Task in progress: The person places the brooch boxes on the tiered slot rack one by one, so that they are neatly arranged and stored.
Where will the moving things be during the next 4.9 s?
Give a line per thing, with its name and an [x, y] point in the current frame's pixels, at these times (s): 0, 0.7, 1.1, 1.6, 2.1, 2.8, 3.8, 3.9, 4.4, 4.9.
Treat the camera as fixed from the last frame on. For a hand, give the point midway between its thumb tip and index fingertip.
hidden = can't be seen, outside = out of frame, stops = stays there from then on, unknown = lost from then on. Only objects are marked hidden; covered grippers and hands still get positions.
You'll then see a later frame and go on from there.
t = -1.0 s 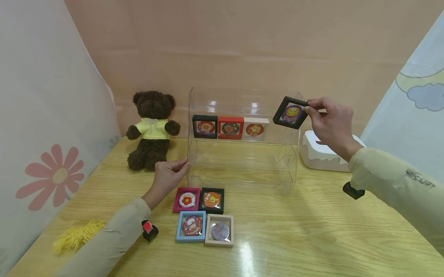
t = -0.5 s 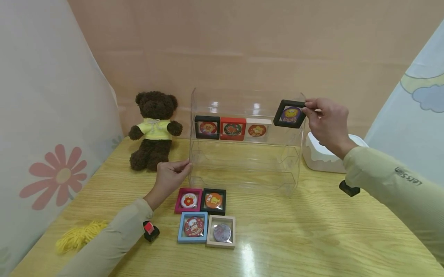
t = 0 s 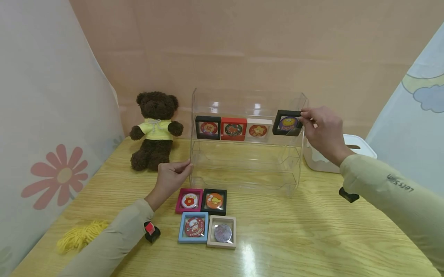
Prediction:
black brooch box with purple and yellow badge: [288, 123] [284, 129] stops
beige brooch box with lavender badge: [222, 232] [222, 232] [222, 232] [222, 232] [222, 232] [222, 232] [223, 232] [223, 232] [229, 234] [240, 237]
right hand: [307, 115] [300, 121] [299, 124] [299, 124] [299, 127] [244, 202] [232, 233] [233, 233] [239, 236] [251, 235]

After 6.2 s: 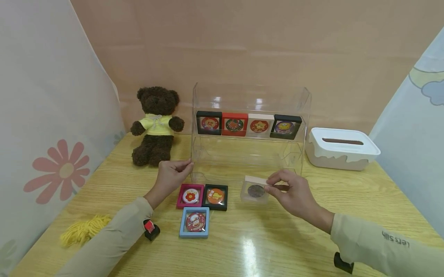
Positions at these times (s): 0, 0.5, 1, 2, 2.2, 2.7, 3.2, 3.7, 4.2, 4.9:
beige brooch box with lavender badge: [255, 190] [250, 176] [243, 159] [220, 141] [216, 142] [210, 146] stops
right hand: [270, 191] [266, 175] [255, 157] [230, 140] [227, 140] [220, 144] [219, 146] [221, 145] [224, 182] [228, 199]

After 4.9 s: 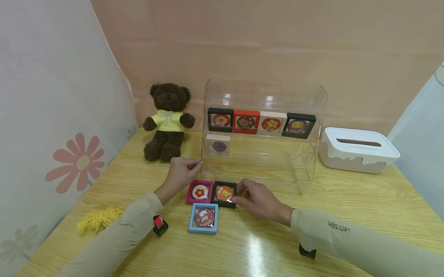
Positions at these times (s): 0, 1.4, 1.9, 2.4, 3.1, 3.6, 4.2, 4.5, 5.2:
black brooch box with orange badge: [225, 194] [227, 194] [228, 193] [233, 189] [239, 174] [245, 160] [248, 146] [246, 141] [244, 145]
right hand: [237, 197] [237, 197] [239, 192] [245, 189] [253, 174] [260, 159] [263, 144] [261, 139] [257, 142]

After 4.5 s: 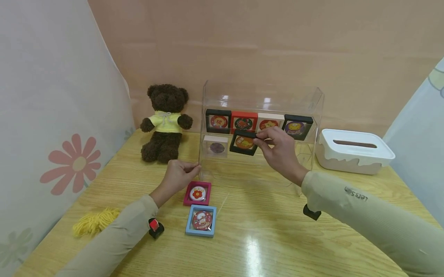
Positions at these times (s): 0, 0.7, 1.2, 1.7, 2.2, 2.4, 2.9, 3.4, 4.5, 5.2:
black brooch box with orange badge: [244, 142] [242, 146] [242, 148] stops
light blue brooch box: [201, 220] [201, 220] [201, 220] [201, 220] [201, 220] [201, 220] [201, 220] [201, 221] [222, 224] [247, 211]
right hand: [259, 140] [255, 143] [254, 145] [253, 148] [251, 146] [248, 152] [220, 205] [211, 220] [234, 223] [261, 208]

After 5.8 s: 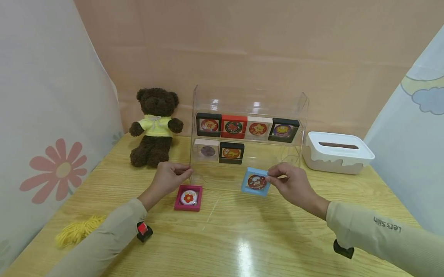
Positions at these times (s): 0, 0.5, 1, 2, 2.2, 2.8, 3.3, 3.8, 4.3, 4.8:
light blue brooch box: [256, 182] [265, 161] [264, 151] [258, 150] [257, 152] stops
right hand: [272, 181] [281, 160] [282, 149] [271, 149] [271, 151] [270, 152] [270, 152] [236, 196] [213, 204] [201, 203]

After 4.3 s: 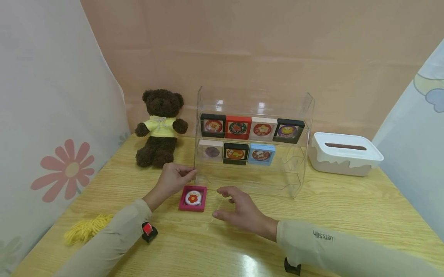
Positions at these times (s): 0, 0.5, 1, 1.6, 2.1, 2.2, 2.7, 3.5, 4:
magenta brooch box with flower badge: [193, 199] [193, 199] [193, 198] [194, 200] [203, 207] [206, 208] [223, 215] [265, 189] [278, 175]
right hand: [217, 204] [205, 204] [203, 200] [204, 197] [212, 208] [215, 209] [232, 212] [279, 190] [294, 174]

